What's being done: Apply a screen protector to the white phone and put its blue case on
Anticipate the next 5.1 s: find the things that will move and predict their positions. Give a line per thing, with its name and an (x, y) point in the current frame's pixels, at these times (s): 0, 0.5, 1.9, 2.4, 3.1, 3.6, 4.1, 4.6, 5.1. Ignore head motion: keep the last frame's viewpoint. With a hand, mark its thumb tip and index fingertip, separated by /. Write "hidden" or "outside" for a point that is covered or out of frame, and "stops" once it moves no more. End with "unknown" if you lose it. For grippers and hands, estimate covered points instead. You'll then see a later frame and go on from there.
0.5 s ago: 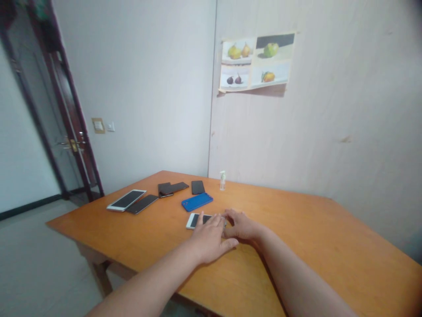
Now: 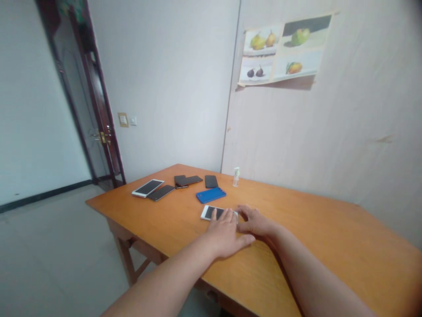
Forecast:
left hand: (252, 238)/(237, 214) (239, 240)/(224, 214) (220, 215)/(213, 206) (234, 235)/(224, 211) (219, 233)/(213, 212) (219, 229)/(212, 208) (223, 231)/(214, 209) (231, 233)/(222, 211) (235, 239)/(227, 213)

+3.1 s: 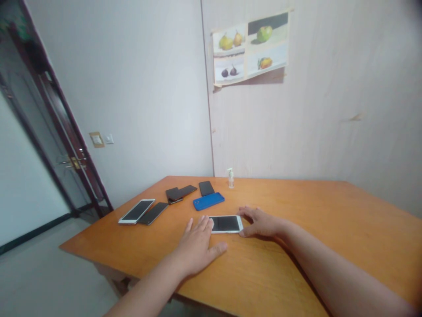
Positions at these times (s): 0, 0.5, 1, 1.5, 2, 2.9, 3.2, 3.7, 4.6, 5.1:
small white cleaning wipe: hidden hidden hidden hidden hidden hidden hidden hidden (214, 215) (201, 218)
left hand: (227, 246)/(216, 222) (226, 241)/(213, 218) (231, 242)/(216, 219) (240, 243)/(224, 219) (245, 248)/(230, 219) (252, 245)/(235, 217) (254, 259)/(241, 225) (256, 253)/(242, 221) (249, 246)/(231, 217) (233, 250)/(218, 221)

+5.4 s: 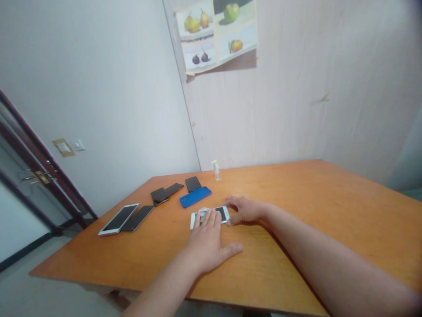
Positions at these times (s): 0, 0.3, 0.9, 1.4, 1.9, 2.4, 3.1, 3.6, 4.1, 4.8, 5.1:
small white cleaning wipe: (204, 213) (206, 214) (188, 226) (189, 228) (185, 224) (198, 218) (197, 216) (195, 220) (198, 222) (205, 212) (211, 218)
left hand: (240, 247)/(222, 214) (239, 253)/(225, 218) (183, 224)/(187, 220) (186, 224)/(186, 224) (177, 220)/(179, 224) (198, 219)/(198, 222) (194, 221)/(201, 220) (203, 235)/(200, 219) (211, 242)/(202, 220) (221, 233)/(211, 213) (227, 246)/(216, 218)

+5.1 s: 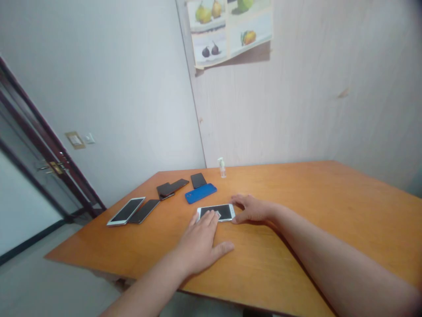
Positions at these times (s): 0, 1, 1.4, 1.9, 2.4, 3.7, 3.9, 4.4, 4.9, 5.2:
small white cleaning wipe: (216, 215) hidden hidden hidden hidden (217, 214) (231, 212) (219, 226) (218, 226) (215, 224)
left hand: (232, 244)/(221, 215) (235, 230)/(223, 208) (235, 229)/(226, 208) (238, 223)/(227, 205) (225, 225)/(215, 207) (227, 257)/(223, 218) (246, 251)/(237, 214) (222, 235)/(225, 223) (215, 232)/(216, 232) (208, 219)/(210, 227)
right hand: (234, 224)/(229, 209) (234, 223)/(230, 210) (234, 223)/(229, 209) (234, 223)/(229, 209) (235, 224)/(229, 210) (234, 224)/(229, 209) (234, 224)/(228, 208) (234, 224)/(229, 209) (232, 211)/(230, 199) (228, 193)/(227, 195)

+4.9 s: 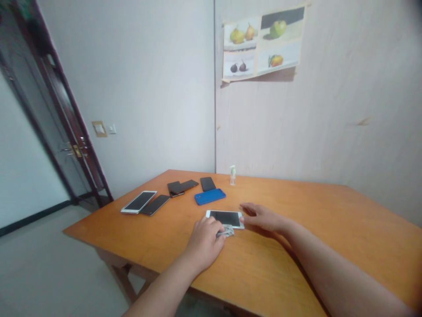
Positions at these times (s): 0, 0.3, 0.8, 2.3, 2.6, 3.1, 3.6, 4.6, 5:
small white cleaning wipe: (227, 231) (226, 228) (218, 225) (211, 225) (217, 229) (218, 220) (215, 220) (216, 225) (218, 222)
left hand: (224, 236)/(224, 236) (219, 221)/(220, 230) (213, 217)/(213, 224) (210, 217)/(211, 217) (214, 219)/(212, 213) (219, 223)/(222, 227) (219, 222)/(219, 225) (218, 229)/(220, 228) (219, 223)/(219, 225)
right hand: (241, 219)/(238, 206) (240, 200)/(238, 203) (224, 228)/(226, 230) (223, 229)/(215, 225) (222, 227)/(220, 231) (221, 221)/(221, 223) (222, 221)/(221, 221) (216, 223)/(223, 228) (214, 223)/(220, 225)

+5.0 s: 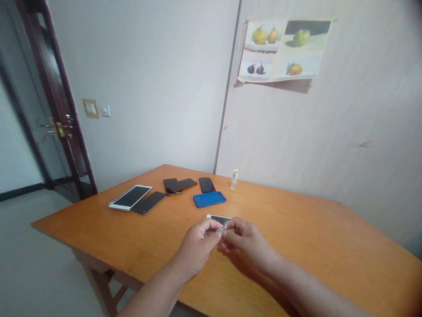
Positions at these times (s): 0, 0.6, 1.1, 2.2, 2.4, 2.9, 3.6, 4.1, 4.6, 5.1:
white phone: (221, 220) (221, 220) (221, 220) (225, 228) (223, 228) (216, 225) stops
small white cleaning wipe: (224, 230) (221, 235) (226, 228) (245, 217) (247, 215) (238, 218) (233, 220) (236, 223) (237, 228) (229, 233)
left hand: (226, 232)/(225, 234) (223, 236)/(222, 232) (216, 232)/(217, 226) (218, 245)/(214, 218) (222, 252)/(215, 222) (226, 252)/(210, 228) stops
right hand: (221, 231)/(225, 233) (220, 235)/(227, 239) (229, 227)/(231, 231) (247, 214)/(247, 219) (248, 214)/(249, 218) (240, 217)/(241, 220) (237, 224)/(233, 224) (239, 227)/(235, 229) (242, 230)/(238, 231) (236, 235)/(231, 236)

